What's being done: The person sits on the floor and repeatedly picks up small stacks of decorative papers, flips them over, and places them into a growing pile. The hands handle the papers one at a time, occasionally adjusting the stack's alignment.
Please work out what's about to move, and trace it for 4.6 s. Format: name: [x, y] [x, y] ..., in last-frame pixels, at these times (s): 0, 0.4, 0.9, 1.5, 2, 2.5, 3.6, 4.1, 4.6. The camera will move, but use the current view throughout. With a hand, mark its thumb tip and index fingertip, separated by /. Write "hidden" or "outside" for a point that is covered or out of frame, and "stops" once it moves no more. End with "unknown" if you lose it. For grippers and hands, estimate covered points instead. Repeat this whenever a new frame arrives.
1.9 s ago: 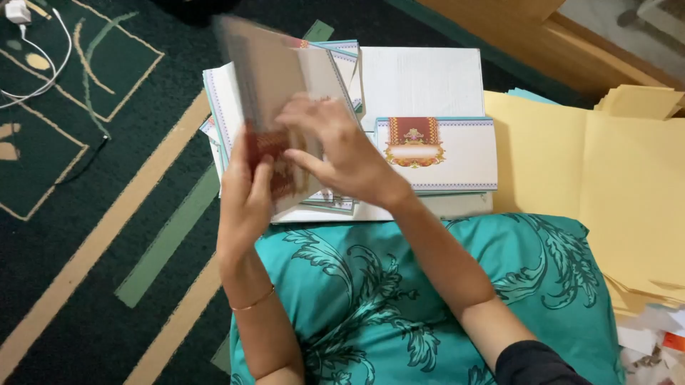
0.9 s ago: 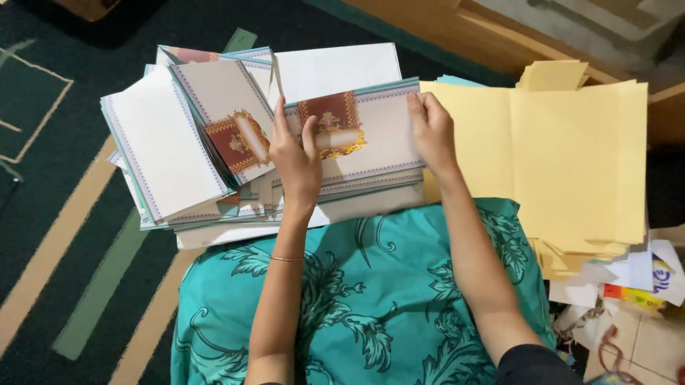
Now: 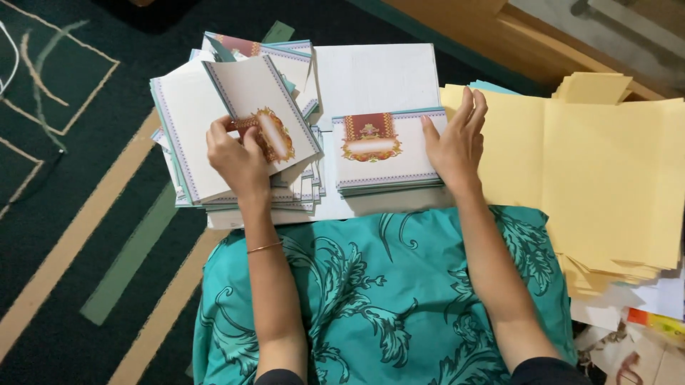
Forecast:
decorative invitation card: [262, 113] [232, 93] [388, 139] [404, 143] [388, 141] stops
decorative invitation card: [190, 128] [190, 128] [190, 128] [190, 128] [190, 128] [197, 119] [220, 114] [205, 114] [199, 120]
left hand: [255, 131]/[231, 119] [202, 116]/[195, 108] [376, 125]/[340, 81] [364, 132]/[348, 105] [272, 164]/[247, 136] [250, 163]/[238, 145] [246, 153]/[243, 137] [255, 142]/[247, 130] [216, 155]/[177, 152]
right hand: [426, 118]/[465, 89] [423, 111]/[456, 80] [420, 108]/[425, 102] [424, 123]/[461, 100] [418, 118]/[471, 81] [404, 120]/[448, 82] [263, 117]/[281, 97] [259, 81]/[273, 91] [249, 134]/[246, 116]

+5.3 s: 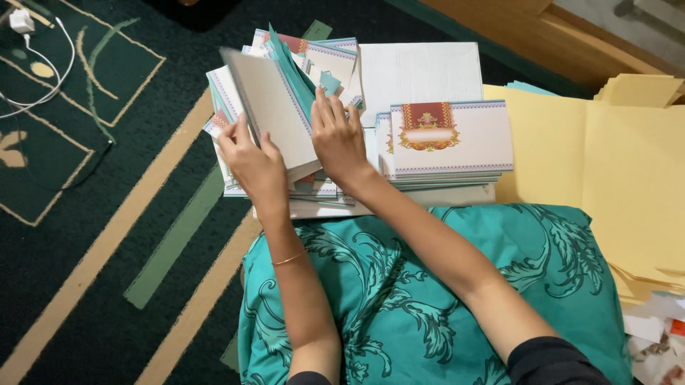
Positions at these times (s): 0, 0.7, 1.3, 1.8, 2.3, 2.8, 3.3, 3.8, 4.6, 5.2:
decorative invitation card: [270, 112] [275, 94] [502, 143] [493, 133] [489, 138] [489, 138] [489, 138] [489, 138] hidden hidden
decorative invitation card: hidden hidden [277, 107] [277, 107] [277, 107] [275, 105] [329, 94] [487, 149] [451, 134] [433, 107]
left hand: [265, 137]/[242, 115] [251, 130]/[229, 110] [418, 157]/[423, 133] [415, 125]/[397, 96] [355, 113]/[312, 99] [310, 139]/[263, 127] [279, 128]/[252, 110] [329, 155]/[317, 123] [409, 124]/[395, 101] [314, 124]/[267, 94]
right hand: [318, 122]/[314, 105] [313, 122]/[328, 75] [480, 222]/[465, 174] [443, 78]/[465, 87] [425, 116]/[432, 101] [425, 116]/[432, 104] [367, 124]/[395, 72] [392, 171]/[384, 124] [454, 109]/[470, 99] [459, 92]/[470, 75]

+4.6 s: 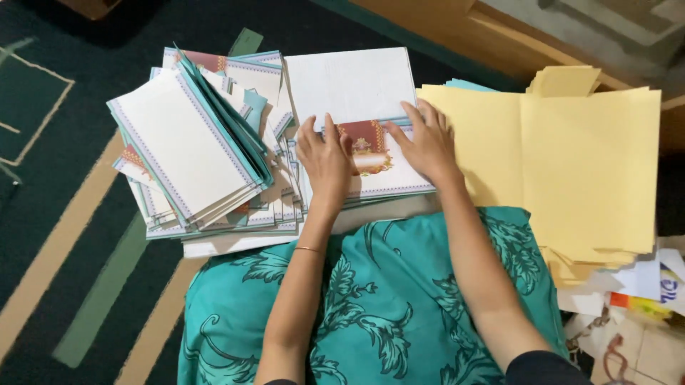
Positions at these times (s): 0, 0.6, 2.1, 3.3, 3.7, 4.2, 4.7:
decorative invitation card: [372, 158] [315, 159] [315, 159] hidden hidden hidden hidden
decorative invitation card: [182, 141] [182, 141] [328, 176] [374, 146] [374, 146] [374, 146] hidden
decorative invitation card: hidden hidden [168, 137] [184, 126] [240, 137] [343, 179] [364, 156]
left hand: [345, 137]/[327, 115] [236, 151]/[174, 126] [291, 185]/[270, 175] [245, 151]/[212, 137] [222, 180]/[200, 154] [314, 203]/[300, 180] [342, 142]/[323, 115]
right hand: [384, 122]/[403, 107] [382, 108]/[394, 87] [334, 167]/[333, 129] [350, 124]/[363, 111] [288, 171]/[306, 131] [349, 181]/[363, 168] [358, 129]/[353, 113]

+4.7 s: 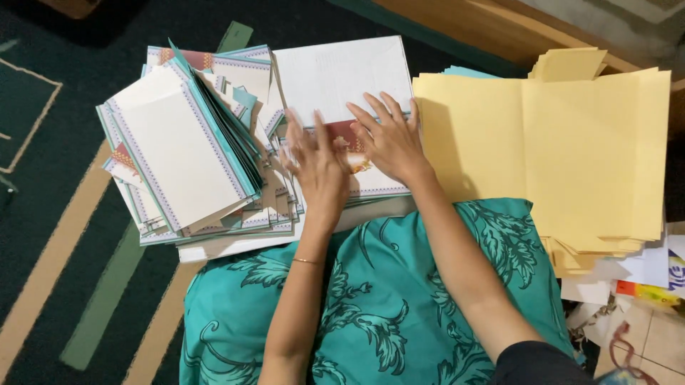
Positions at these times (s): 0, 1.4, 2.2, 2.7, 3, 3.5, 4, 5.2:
decorative invitation card: [182, 155] [131, 190] [346, 162] [350, 168] [350, 168] [350, 168] hidden hidden
decorative invitation card: hidden hidden [179, 155] [172, 152] [157, 152] [164, 206] [347, 163] [332, 176]
left hand: [336, 140]/[316, 112] [98, 194]/[128, 171] [314, 157]/[292, 116] [229, 158]/[215, 144] [180, 165]/[174, 155] [82, 237]/[170, 221] [329, 152]/[313, 120] [231, 151]/[220, 157]
right hand: [353, 125]/[347, 109] [178, 167]/[166, 166] [346, 126]/[350, 110] [332, 125]/[346, 93] [258, 167]/[254, 121] [221, 184]/[212, 186] [345, 126]/[364, 124] [347, 125]/[361, 108]

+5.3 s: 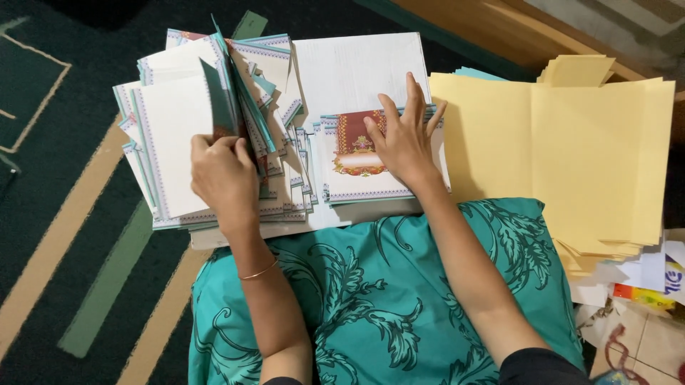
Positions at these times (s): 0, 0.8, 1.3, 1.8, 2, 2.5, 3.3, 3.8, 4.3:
decorative invitation card: [184, 139] [166, 130] [340, 190] [400, 151] [382, 148] [393, 150] [393, 150] hidden hidden
decorative invitation card: hidden [205, 136] [205, 136] [205, 136] [205, 136] [205, 136] [289, 220] [381, 154] [370, 152]
left hand: [238, 141]/[238, 145] [182, 193]/[179, 176] [312, 238]/[272, 202] [359, 122]/[325, 101] [353, 139]/[314, 115] [241, 144]/[195, 110] [255, 220]/[277, 194] [319, 124]/[307, 98] [320, 132]/[306, 105]
right hand: [366, 118]/[379, 101] [301, 155]/[308, 112] [340, 223]/[328, 185] [393, 118]/[403, 122] [373, 125]/[370, 104] [365, 124]/[375, 102] [293, 202]/[293, 208] [399, 119]/[402, 107] [369, 131]/[374, 103]

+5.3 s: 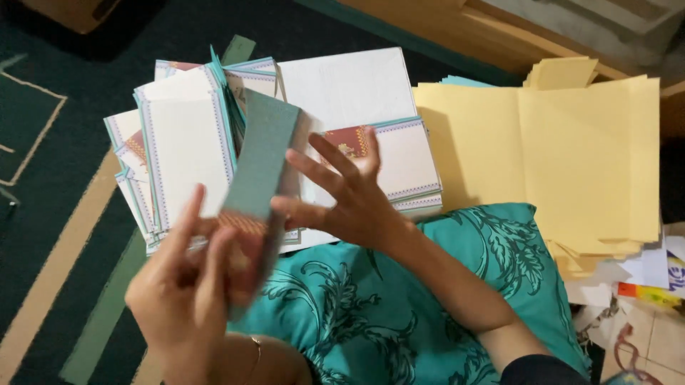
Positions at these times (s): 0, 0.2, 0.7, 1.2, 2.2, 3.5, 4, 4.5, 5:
decorative invitation card: [257, 198] [301, 227] [353, 170] [371, 167] [365, 148] [365, 148] [365, 148] hidden hidden
decorative invitation card: [187, 158] [187, 158] [187, 158] [187, 158] [181, 148] [364, 202] [369, 184] [373, 164] [364, 166]
left hand: [233, 234]/[194, 190] [270, 254]/[259, 194] [240, 187]/[284, 145] [371, 162]/[347, 132] [182, 178]/[180, 156] [321, 205]/[289, 115] [337, 181]/[304, 128] [331, 151]/[315, 124] [247, 184]/[225, 158]
right hand: [278, 214]/[278, 202] [310, 244]/[309, 232] [392, 150]/[372, 129] [361, 142]/[350, 129] [328, 167]/[339, 99] [395, 143]/[395, 144] [358, 149]/[377, 158] [346, 141]/[350, 113] [385, 132]/[402, 75]

